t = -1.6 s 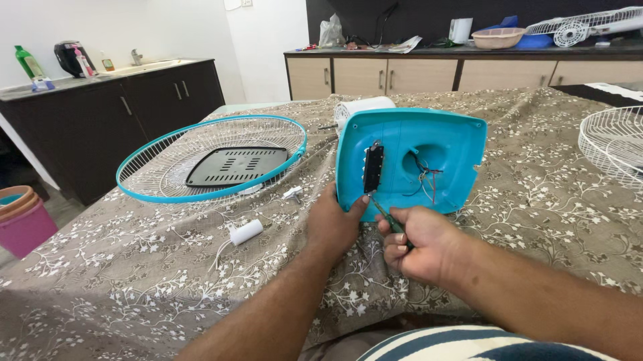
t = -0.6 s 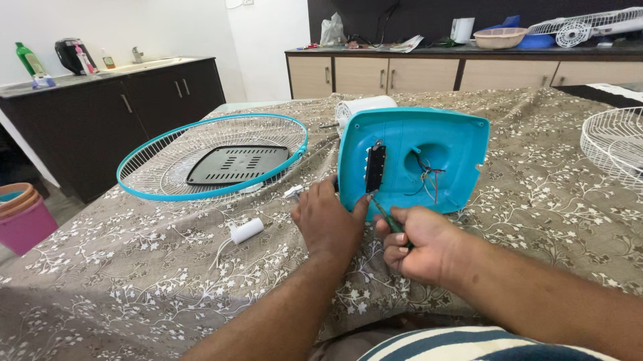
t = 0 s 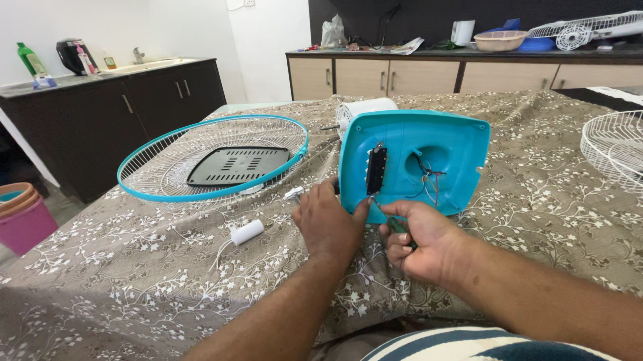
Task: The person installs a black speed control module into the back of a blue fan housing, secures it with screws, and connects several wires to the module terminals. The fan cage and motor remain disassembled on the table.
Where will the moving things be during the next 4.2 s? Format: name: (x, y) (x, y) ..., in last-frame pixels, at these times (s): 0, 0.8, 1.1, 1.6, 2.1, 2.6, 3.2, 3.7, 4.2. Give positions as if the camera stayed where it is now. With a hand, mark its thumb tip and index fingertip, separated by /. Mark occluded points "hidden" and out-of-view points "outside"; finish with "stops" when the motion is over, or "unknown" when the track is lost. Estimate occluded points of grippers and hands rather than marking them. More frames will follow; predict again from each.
left hand: (368, 204)/(335, 181) (367, 203)/(339, 183) (369, 206)/(341, 181) (374, 205)/(343, 183) (374, 204)/(344, 185) stops

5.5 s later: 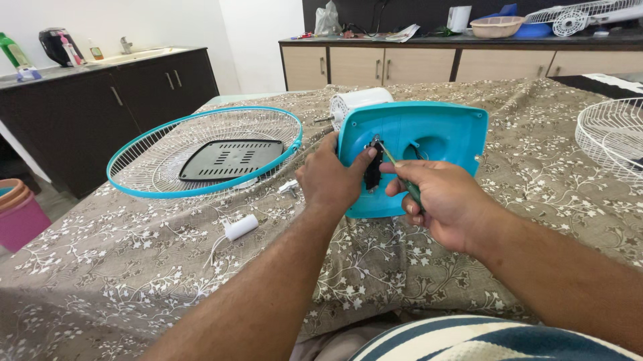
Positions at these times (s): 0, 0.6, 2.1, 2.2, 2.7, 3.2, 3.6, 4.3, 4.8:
left hand: (374, 152)/(338, 135) (375, 154)/(337, 137) (368, 164)/(338, 142) (370, 163)/(336, 140) (370, 187)/(333, 166) (370, 184)/(337, 164) (374, 186)/(341, 167) (375, 186)/(343, 169) (388, 160)/(344, 140)
right hand: (401, 165)/(384, 171) (398, 165)/(382, 172) (400, 153)/(390, 163) (403, 154)/(390, 165) (392, 150)/(388, 161) (392, 151)/(385, 162) (403, 161)/(389, 167) (399, 157)/(389, 163) (399, 147)/(393, 155)

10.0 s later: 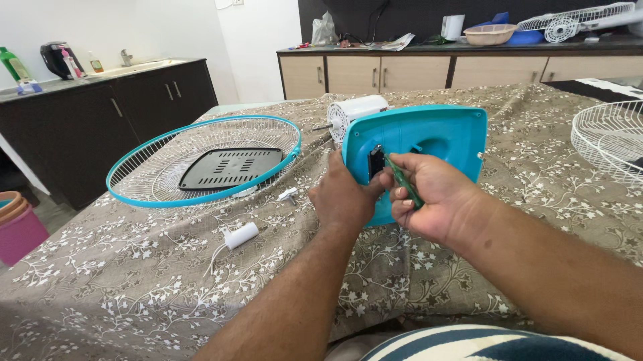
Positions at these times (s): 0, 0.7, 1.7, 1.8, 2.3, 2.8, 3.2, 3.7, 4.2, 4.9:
green screwdriver: (400, 178) (403, 177) (399, 170) (403, 175) (401, 172) (401, 172) (416, 183) (403, 180) (408, 187) (505, 158)
left hand: (390, 178)/(344, 156) (389, 175)/(341, 152) (390, 173)/(343, 155) (389, 177)/(342, 155) (396, 172)/(349, 161) (394, 176)/(344, 153) (394, 171)/(348, 151) (391, 174)/(346, 152) (395, 175)/(349, 160) (384, 199)/(346, 173)
right hand: (395, 159)/(392, 169) (393, 156)/(392, 167) (401, 147)/(393, 168) (390, 157)/(388, 167) (392, 157)/(383, 159) (393, 153)/(388, 164) (393, 153)/(393, 153) (393, 158)/(390, 166) (393, 154)/(386, 157) (465, 177)/(492, 173)

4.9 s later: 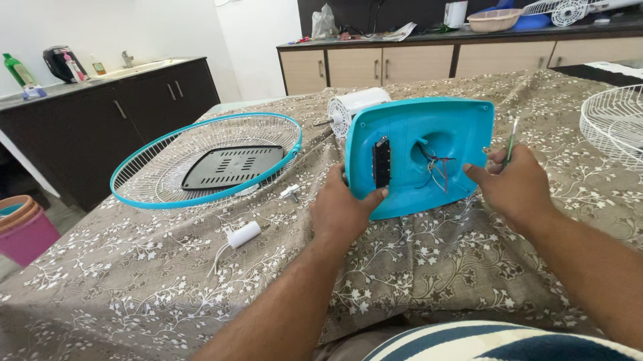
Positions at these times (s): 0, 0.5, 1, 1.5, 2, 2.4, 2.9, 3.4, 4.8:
blue fan base housing: (419, 156) (417, 156) (418, 155) (419, 155) (417, 156) (419, 155) (415, 154) (418, 149) (415, 144)
green screwdriver: (509, 148) (494, 170) (442, 181) (397, 209) (392, 207) (406, 218) (412, 190) (396, 150) (395, 161)
left hand: (385, 194)/(346, 169) (383, 193)/(356, 172) (382, 196)/(352, 175) (380, 196)/(354, 179) (380, 196)/(357, 182) (380, 197)/(356, 186) (376, 181)/(338, 157) (381, 146)/(350, 127) (382, 152)/(359, 136)
right hand: (468, 169)/(496, 163) (465, 186)/(485, 189) (435, 190)/(439, 184) (398, 213)/(401, 212) (405, 212)/(401, 222) (399, 200)/(396, 208) (412, 174)/(399, 184) (402, 153)/(394, 162) (397, 148)/(387, 156)

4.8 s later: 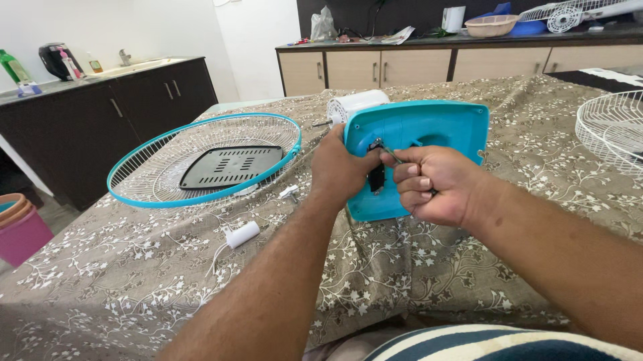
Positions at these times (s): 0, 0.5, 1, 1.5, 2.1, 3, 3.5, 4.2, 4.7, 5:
blue fan base housing: (416, 146) (416, 157) (414, 158) (412, 161) stops
green screwdriver: (400, 162) (484, 193) (523, 210) stops
bundle of colored wires: (431, 166) (431, 166) (431, 166) (416, 176) (418, 177) (404, 175) (410, 177) stops
left hand: (383, 155)/(360, 138) (353, 165)/(325, 147) (354, 196)/(347, 180) (348, 191)/(330, 171) (410, 200)/(403, 202) (384, 189)/(391, 188) (388, 199)/(392, 198) (394, 203)/(394, 215) (407, 198)/(406, 206) (407, 197)/(411, 204)
right hand: (398, 150)/(388, 159) (486, 193)/(485, 205) (505, 187)/(516, 181) (424, 177)/(417, 189) (425, 192)/(419, 203) (419, 187)/(417, 203) (416, 189)/(411, 198) (411, 204)/(408, 211) (416, 210)/(410, 213) (420, 200)/(415, 206)

